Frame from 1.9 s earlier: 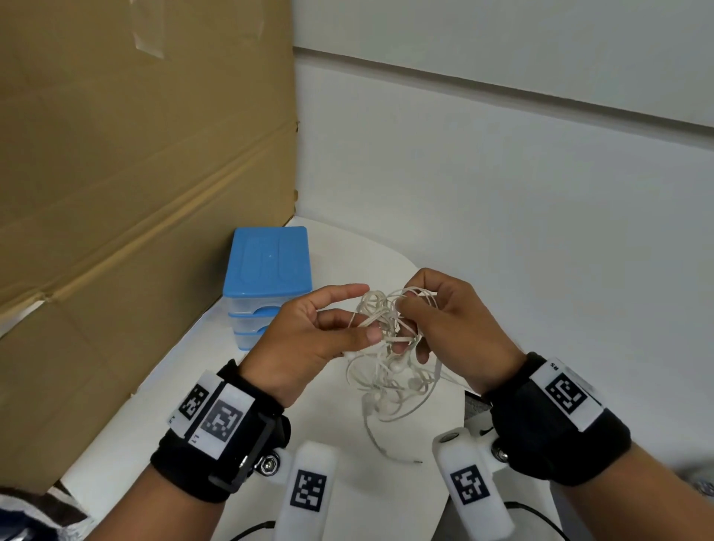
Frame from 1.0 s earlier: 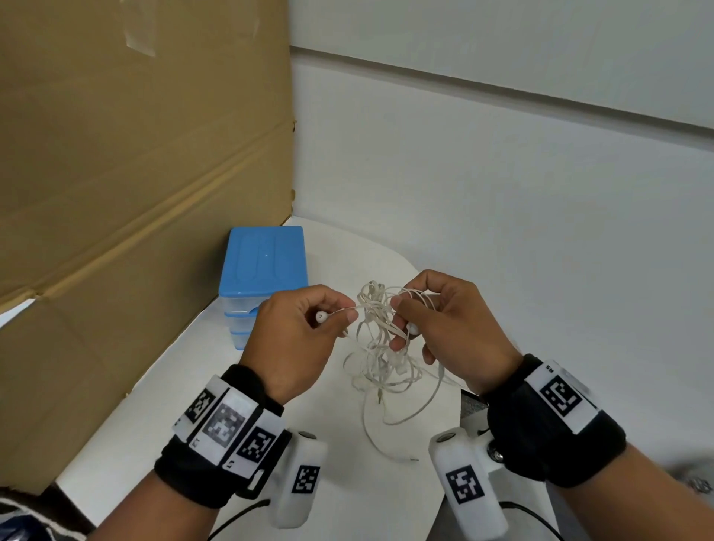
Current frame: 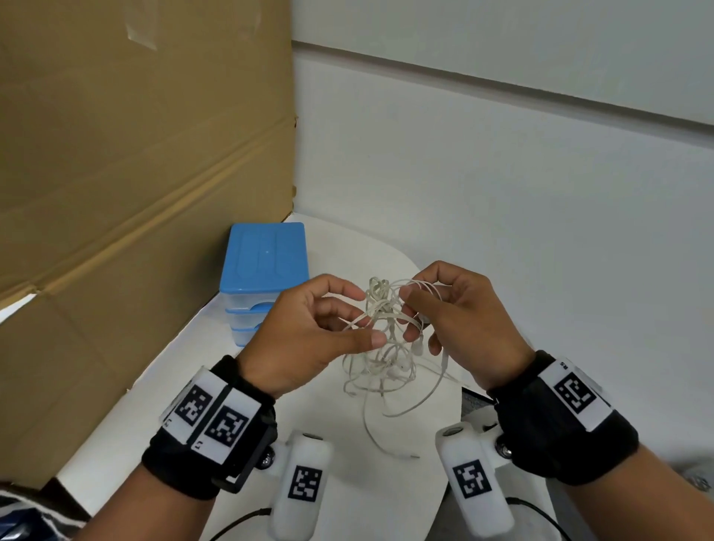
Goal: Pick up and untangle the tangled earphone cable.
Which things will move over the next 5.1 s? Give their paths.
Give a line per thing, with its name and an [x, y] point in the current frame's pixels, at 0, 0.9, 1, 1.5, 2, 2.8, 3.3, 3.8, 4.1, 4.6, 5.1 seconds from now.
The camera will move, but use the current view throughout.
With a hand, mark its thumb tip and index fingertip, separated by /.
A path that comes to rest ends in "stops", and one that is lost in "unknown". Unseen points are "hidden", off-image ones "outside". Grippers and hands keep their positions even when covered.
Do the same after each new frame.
tangled white earphone cable: [386, 335] [385, 339] [389, 336] [440, 307] [414, 297] [381, 317] [340, 307] [346, 310] [359, 316] [366, 325] [366, 331]
left hand: [382, 337]/[367, 308] [355, 299]/[356, 315] [352, 304]/[344, 325] [254, 244]/[268, 260] [334, 288]/[356, 323] [386, 329]/[383, 317] [316, 271]/[323, 282] [316, 290]/[316, 298] [356, 297]/[334, 310] [346, 288]/[339, 292] [365, 291]/[339, 295]
right hand: [405, 292]/[410, 302] [406, 293]/[411, 306] [413, 290]/[420, 303] [468, 276]/[474, 289] [453, 252]/[462, 263] [405, 285]/[399, 300] [418, 297]/[410, 301] [411, 293]/[423, 305] [424, 275]/[430, 293] [395, 306]/[398, 308] [359, 369]/[394, 332]

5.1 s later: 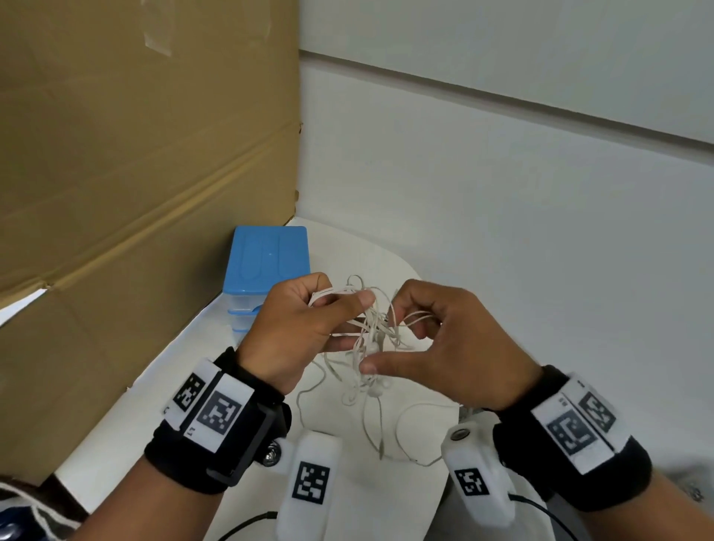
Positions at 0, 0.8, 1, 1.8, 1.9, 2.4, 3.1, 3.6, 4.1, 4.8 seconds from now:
tangled white earphone cable: [370, 332] [359, 333] [357, 338] [349, 343] [351, 340] [353, 343] [354, 336] [352, 332] [355, 333] [361, 335]
left hand: [371, 294]/[345, 297] [375, 290]/[344, 297] [377, 288]/[351, 310] [374, 310]/[326, 303] [366, 296]/[323, 302] [366, 303]/[329, 308] [353, 274]/[319, 297] [345, 271]/[314, 292] [342, 269]/[316, 288] [360, 276]/[329, 294]
right hand: [364, 368]/[398, 334] [398, 322]/[399, 327] [388, 331]/[395, 335] [389, 323]/[388, 337] [385, 316]/[387, 335] [385, 318]/[396, 307] [396, 300]/[403, 321] [421, 294]/[438, 311] [419, 286]/[441, 304] [426, 287]/[444, 302]

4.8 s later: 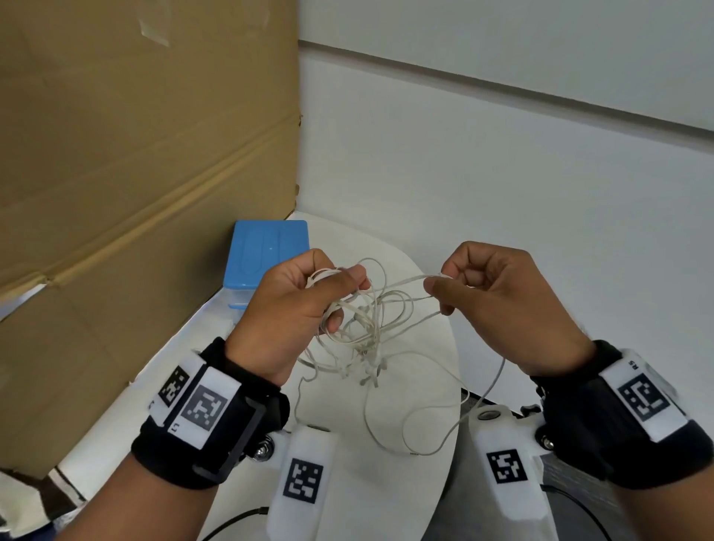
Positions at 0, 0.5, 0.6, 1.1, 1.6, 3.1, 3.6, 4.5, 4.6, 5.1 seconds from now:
tangled white earphone cable: [361, 328] [356, 329] [354, 329] [355, 329] [354, 338] [334, 331] [331, 320] [339, 317] [343, 319] [349, 326]
left hand: [359, 268]/[328, 287] [360, 267]/[331, 283] [359, 266]/[331, 282] [354, 259]/[328, 277] [357, 261]/[334, 278] [314, 245]/[316, 258] [323, 243]/[314, 261] [345, 273]/[314, 268] [351, 279]/[321, 272] [351, 282]/[320, 276]
right hand: [426, 279]/[445, 294] [395, 302]/[396, 307] [390, 295]/[399, 319] [393, 300]/[407, 321] [380, 312]/[371, 314] [392, 298]/[391, 294] [342, 321]/[360, 322] [390, 292]/[378, 293] [390, 294]/[382, 298] [398, 290]/[395, 293]

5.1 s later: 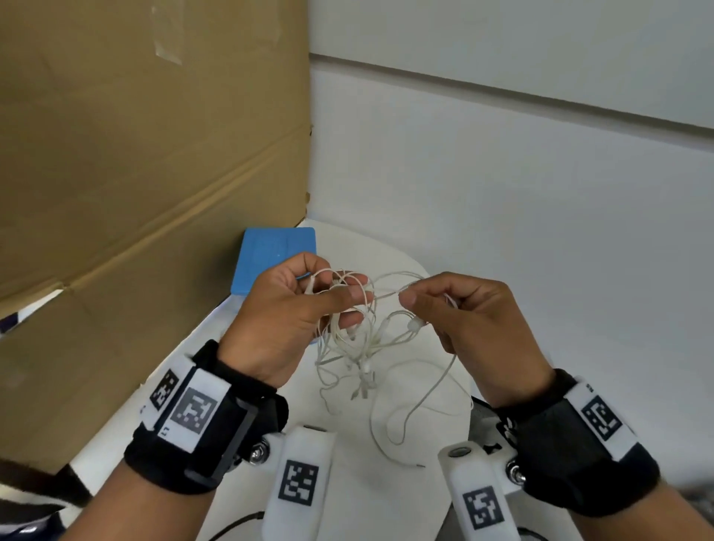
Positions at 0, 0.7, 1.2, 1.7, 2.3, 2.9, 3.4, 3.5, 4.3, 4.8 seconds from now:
tangled white earphone cable: [357, 335] [344, 340] [355, 339] [353, 344] [375, 352] [372, 353] [367, 360] [372, 360] [388, 347] [367, 360]
left hand: [359, 291]/[329, 285] [342, 274]/[324, 277] [343, 281]/[325, 283] [363, 279]/[354, 292] [372, 328]/[362, 316] [374, 323]/[374, 302] [380, 300]/[379, 301] [382, 298]/[382, 305] [369, 304]/[376, 301] [375, 311]/[371, 305]
right hand: [407, 299]/[404, 302] [364, 340]/[364, 338] [393, 310]/[392, 322] [370, 329]/[375, 333] [423, 277]/[407, 283] [444, 276]/[422, 275] [408, 307]/[410, 334] [408, 298]/[412, 298] [392, 301]/[395, 305] [400, 312]/[401, 316]

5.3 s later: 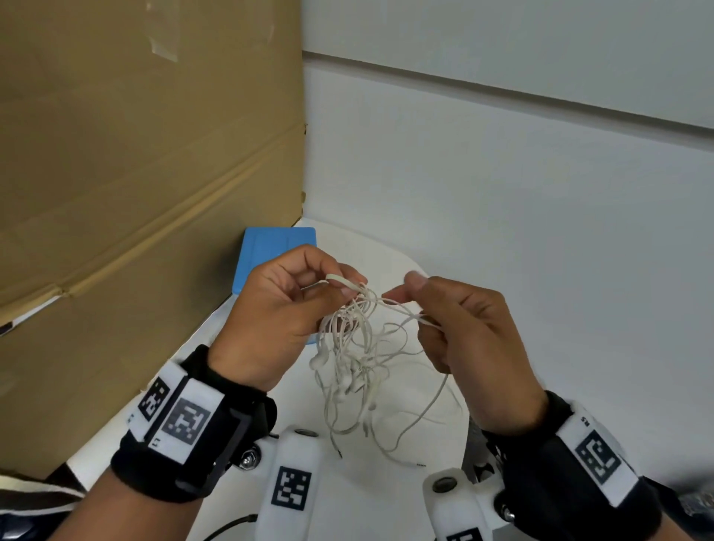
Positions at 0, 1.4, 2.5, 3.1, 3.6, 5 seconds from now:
tangled white earphone cable: [355, 346] [377, 365] [390, 359] [390, 382] [389, 399] [366, 365]
left hand: [353, 298]/[345, 293] [386, 334]/[345, 323] [426, 387]/[403, 359] [405, 327]/[414, 344] [417, 329]/[384, 346] [334, 243]/[391, 276]
right hand: [413, 283]/[392, 311] [405, 310]/[387, 300] [413, 335]/[418, 345] [432, 331]/[432, 351] [401, 340]/[420, 374] [405, 316]/[404, 299]

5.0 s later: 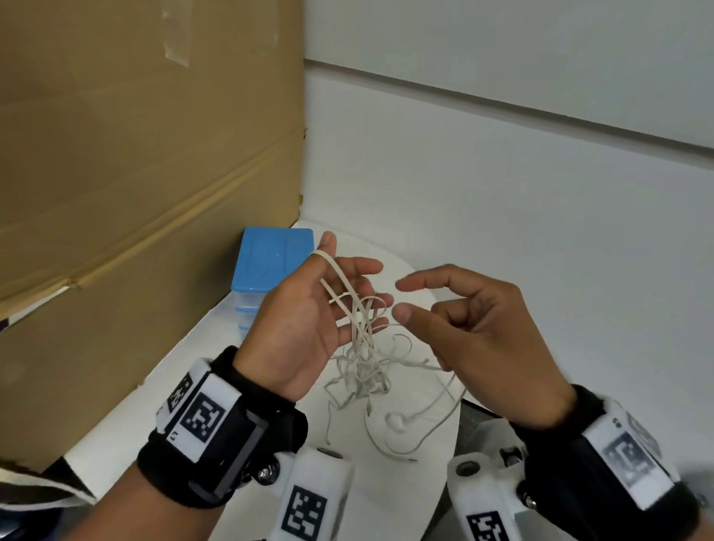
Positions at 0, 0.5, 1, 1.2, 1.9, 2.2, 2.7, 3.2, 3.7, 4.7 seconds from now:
tangled white earphone cable: [364, 355] [374, 364] [380, 356] [390, 368] [383, 340] [355, 372] [412, 374] [398, 348] [357, 352] [372, 334]
left hand: [336, 240]/[387, 273] [383, 263]/[380, 309] [365, 261]/[376, 305] [389, 295]/[384, 312] [292, 246]/[362, 284] [276, 247]/[364, 295] [401, 360]/[402, 338] [329, 322]/[333, 280] [387, 322]/[369, 261] [368, 345]/[349, 286]
right hand: [401, 309]/[400, 294] [406, 276]/[412, 287] [402, 274]/[417, 311] [406, 274]/[414, 320] [434, 294]/[434, 284] [411, 344]/[424, 351] [454, 263]/[456, 282] [452, 214]/[456, 235] [383, 200]/[388, 219] [417, 74]/[422, 103]

